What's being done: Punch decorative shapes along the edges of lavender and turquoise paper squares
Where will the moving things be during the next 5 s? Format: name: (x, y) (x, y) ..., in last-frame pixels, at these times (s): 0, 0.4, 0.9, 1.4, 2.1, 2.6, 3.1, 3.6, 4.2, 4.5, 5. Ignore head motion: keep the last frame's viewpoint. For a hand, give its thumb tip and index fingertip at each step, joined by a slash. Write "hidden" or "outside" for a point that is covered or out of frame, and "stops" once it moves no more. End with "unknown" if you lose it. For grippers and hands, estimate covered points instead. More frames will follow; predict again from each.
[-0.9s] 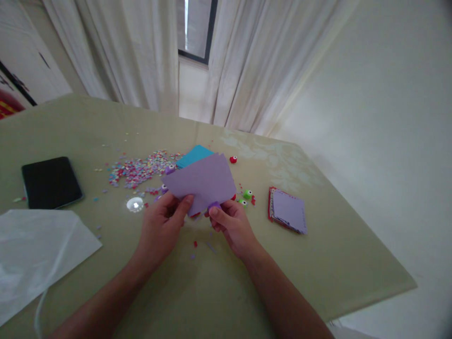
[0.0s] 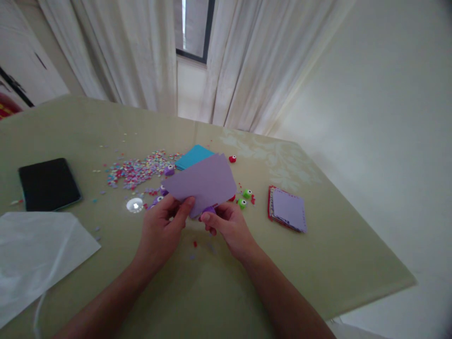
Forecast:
right hand: (200, 214)/(203, 221) (200, 214)/(205, 220) (204, 211)/(208, 218) (202, 215)/(205, 215) (202, 214)/(206, 220) (200, 216)/(207, 221) (203, 214)/(211, 222) (207, 209)/(210, 220) (209, 207)/(210, 218) stops

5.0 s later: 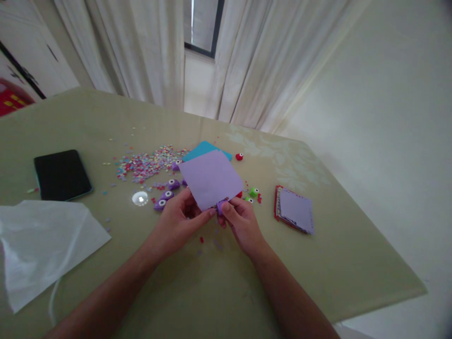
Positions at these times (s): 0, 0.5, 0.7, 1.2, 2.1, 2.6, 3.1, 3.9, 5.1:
lavender paper squares: (211, 178) (210, 180) (207, 182) (215, 189) (214, 188) (215, 192) (212, 183) hidden (147, 157)
purple craft punch: (222, 207) (222, 207) (221, 208) (219, 211) (240, 212) (235, 214) (242, 220) (241, 195) (217, 188)
red craft punch: (239, 194) (239, 194) (239, 194) (239, 194) (239, 194) (239, 194) (239, 194) (238, 189) (219, 195)
left hand: (218, 209)/(213, 195) (217, 210)/(213, 198) (216, 210)/(213, 200) (215, 206)/(211, 193) (207, 203)/(203, 194) (205, 188)/(191, 197) (205, 195)/(187, 172) unknown
right hand: (222, 203)/(220, 217) (224, 199)/(221, 215) (225, 197)/(222, 217) (222, 197)/(207, 205) (222, 209)/(223, 203) (228, 202)/(223, 204) (232, 206)/(224, 204) (236, 194)/(238, 191) (210, 186)/(211, 180)

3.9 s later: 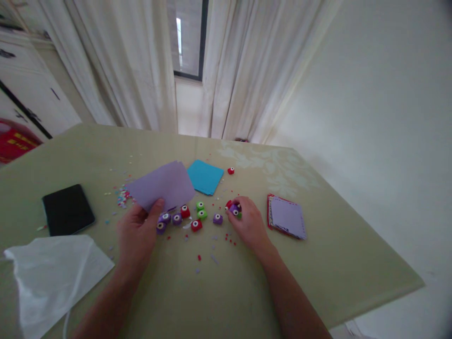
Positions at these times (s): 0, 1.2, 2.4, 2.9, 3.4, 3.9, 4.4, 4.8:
lavender paper squares: hidden (145, 185) (219, 210) (195, 197) (185, 195) (188, 197) (199, 202) (196, 201)
purple craft punch: (234, 209) (212, 204) hidden hidden hidden hidden hidden hidden
red craft punch: (196, 225) (196, 225) hidden (216, 220) (214, 221) (217, 222) (222, 224) (223, 222)
red craft punch: (230, 204) (213, 211) (173, 199) stops
right hand: (230, 209)/(231, 205) (204, 204)/(206, 198) (183, 237)/(177, 228) (210, 221)/(211, 219) (212, 227)/(210, 215) (212, 228)/(214, 219) (212, 230)/(217, 223) (215, 227)/(219, 222)

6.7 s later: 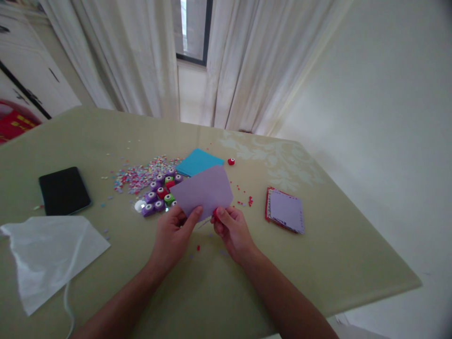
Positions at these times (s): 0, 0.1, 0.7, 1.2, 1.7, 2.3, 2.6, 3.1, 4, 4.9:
lavender paper squares: (203, 193) (203, 193) (192, 186) (149, 167) (167, 176) (187, 185) (193, 188) (193, 189) (200, 192) (205, 195)
red craft punch: (216, 215) (216, 215) (219, 211) (231, 199) stops
purple craft punch: (160, 205) (160, 205) (160, 205) (160, 205) (182, 220) (218, 211) (217, 217) (215, 217) (219, 214) (219, 216)
left hand: (203, 208)/(197, 211) (203, 208)/(198, 210) (194, 202)/(184, 213) (159, 186)/(152, 197) unknown
right hand: (218, 206)/(214, 220) (218, 206)/(215, 220) (219, 204)/(211, 210) (226, 200)/(227, 196) (179, 222)/(177, 214) (214, 216)/(216, 202) (209, 225)/(218, 205) (208, 225)/(218, 206) (221, 210)/(219, 213) (219, 210)/(217, 216)

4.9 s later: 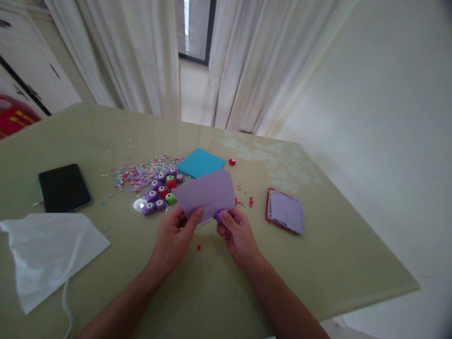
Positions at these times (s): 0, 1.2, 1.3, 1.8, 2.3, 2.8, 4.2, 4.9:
lavender paper squares: (206, 195) (193, 188) (187, 185) (152, 156) (168, 172) (172, 177) (182, 185) (186, 186)
green craft punch: (171, 199) (171, 199) (171, 199) (171, 199) (195, 218) (213, 204) (211, 206) (211, 208)
left hand: (204, 208)/(201, 207) (194, 204)/(187, 214) (190, 201)/(183, 211) (160, 175)/(154, 189) (171, 188)/(164, 199) (176, 191)/(170, 201) (185, 198)/(176, 205) (188, 200)/(178, 208)
right hand: (220, 210)/(218, 216) (208, 221)/(210, 215) (212, 217)/(215, 211) (202, 212)/(199, 201) (198, 224)/(192, 214) (205, 213)/(211, 209) (206, 210)/(212, 206) (209, 208)/(210, 208)

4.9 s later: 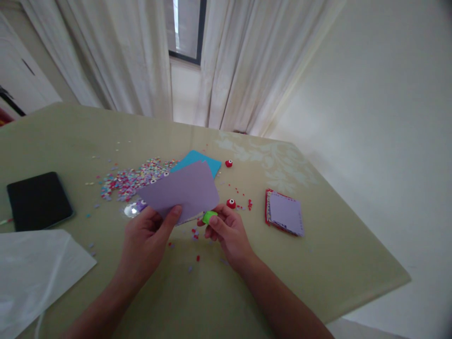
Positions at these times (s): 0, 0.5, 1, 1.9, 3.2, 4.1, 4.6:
lavender paper squares: (182, 193) (183, 194) (184, 192) (191, 197) (175, 186) (170, 184) (167, 183)
green craft punch: hidden hidden hidden hidden hidden (179, 222) (215, 208)
left hand: (184, 208)/(173, 217) (183, 209)/(177, 215) (185, 207)/(180, 211) (192, 211)/(188, 215) (180, 204)/(167, 219) unknown
right hand: (207, 217)/(208, 215) (213, 214)/(211, 212) (216, 208)/(208, 216) (209, 214)/(207, 221) (195, 226)/(201, 219) (180, 227)/(178, 219) (206, 214)/(207, 201)

